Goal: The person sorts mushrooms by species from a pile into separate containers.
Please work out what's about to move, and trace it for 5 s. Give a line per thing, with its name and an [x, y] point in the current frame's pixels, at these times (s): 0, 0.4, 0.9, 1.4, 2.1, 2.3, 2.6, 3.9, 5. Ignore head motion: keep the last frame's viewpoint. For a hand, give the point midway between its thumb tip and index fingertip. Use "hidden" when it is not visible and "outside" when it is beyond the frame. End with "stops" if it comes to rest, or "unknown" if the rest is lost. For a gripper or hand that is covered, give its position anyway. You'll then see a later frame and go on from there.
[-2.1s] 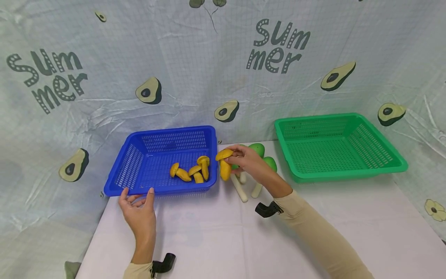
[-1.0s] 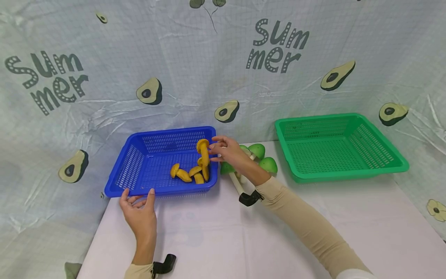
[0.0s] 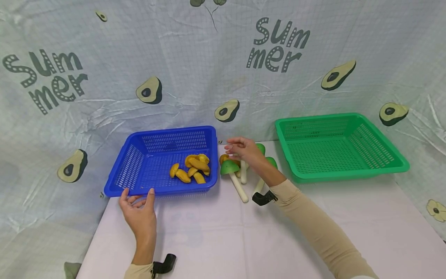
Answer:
green-capped toy mushroom with white stem: [234, 179] [234, 179] [229, 183] [234, 180] [228, 183] [228, 185] [227, 187] [228, 190] [234, 186]
right hand: [225, 145] [222, 150] [221, 155] [220, 155] [220, 159] [221, 159] [220, 161] [221, 165] [226, 150]

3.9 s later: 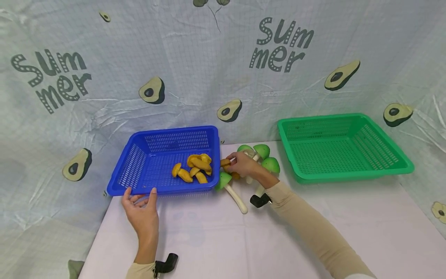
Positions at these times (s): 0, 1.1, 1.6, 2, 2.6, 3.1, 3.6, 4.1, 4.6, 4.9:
yellow toy mushroom: [229, 167] [230, 154] [218, 152] [212, 150] [203, 154] stops
left hand: [138, 188] [138, 188] [138, 188] [138, 188] [138, 188] [138, 188] [136, 187] [149, 181] [169, 177] [178, 177]
right hand: [223, 165] [229, 150] [217, 148] [211, 147] [209, 145] [214, 148] [234, 148] [259, 149] [287, 154] [302, 157]

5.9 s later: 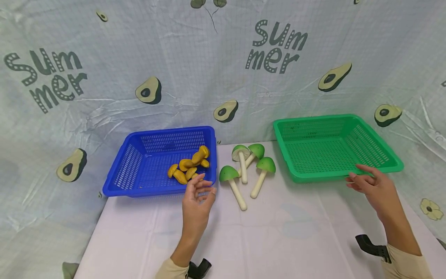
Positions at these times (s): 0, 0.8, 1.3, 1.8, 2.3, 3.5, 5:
green-capped toy mushroom with white stem: [233, 185] [233, 185] [233, 185] [233, 185] [235, 185] [243, 178] [266, 156]
left hand: [207, 182] [228, 192] [227, 192] [231, 190] [232, 187] [241, 180] [265, 156]
right hand: [351, 169] [369, 169] stops

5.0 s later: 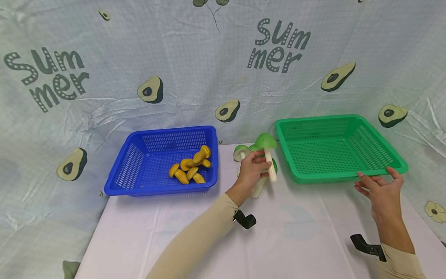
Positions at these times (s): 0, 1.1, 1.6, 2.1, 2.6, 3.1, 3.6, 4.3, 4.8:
green-capped toy mushroom with white stem: [268, 156] [283, 142] [286, 140] [319, 165] stops
left hand: [267, 156] [282, 144] [285, 143] [284, 145] [263, 149] [252, 159] [252, 166] [261, 179] [262, 185]

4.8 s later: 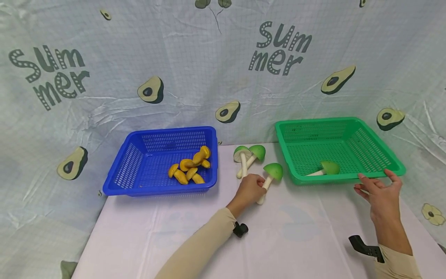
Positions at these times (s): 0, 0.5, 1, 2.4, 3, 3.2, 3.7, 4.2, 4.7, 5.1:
green-capped toy mushroom with white stem: [269, 181] [267, 179] [267, 173] [273, 154] [278, 147] [279, 146] [282, 142] [288, 143] [301, 152] [301, 152]
left hand: [261, 186] [262, 184] [262, 179] [271, 158] [277, 151] [278, 150] [283, 147] [286, 148] [277, 151] [262, 152]

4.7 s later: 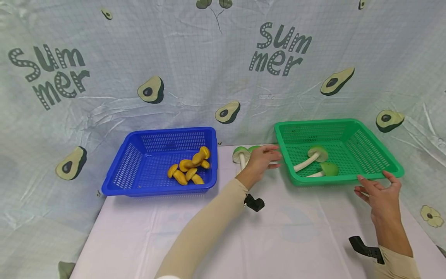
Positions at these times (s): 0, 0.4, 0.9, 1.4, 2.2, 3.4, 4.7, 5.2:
green-capped toy mushroom with white stem: [242, 161] [242, 161] [242, 161] [242, 161] [241, 162] [243, 160] [258, 147] [269, 144]
left hand: [277, 151] [262, 153] [249, 157] [239, 159] [240, 162] [242, 156] [258, 147] [268, 144]

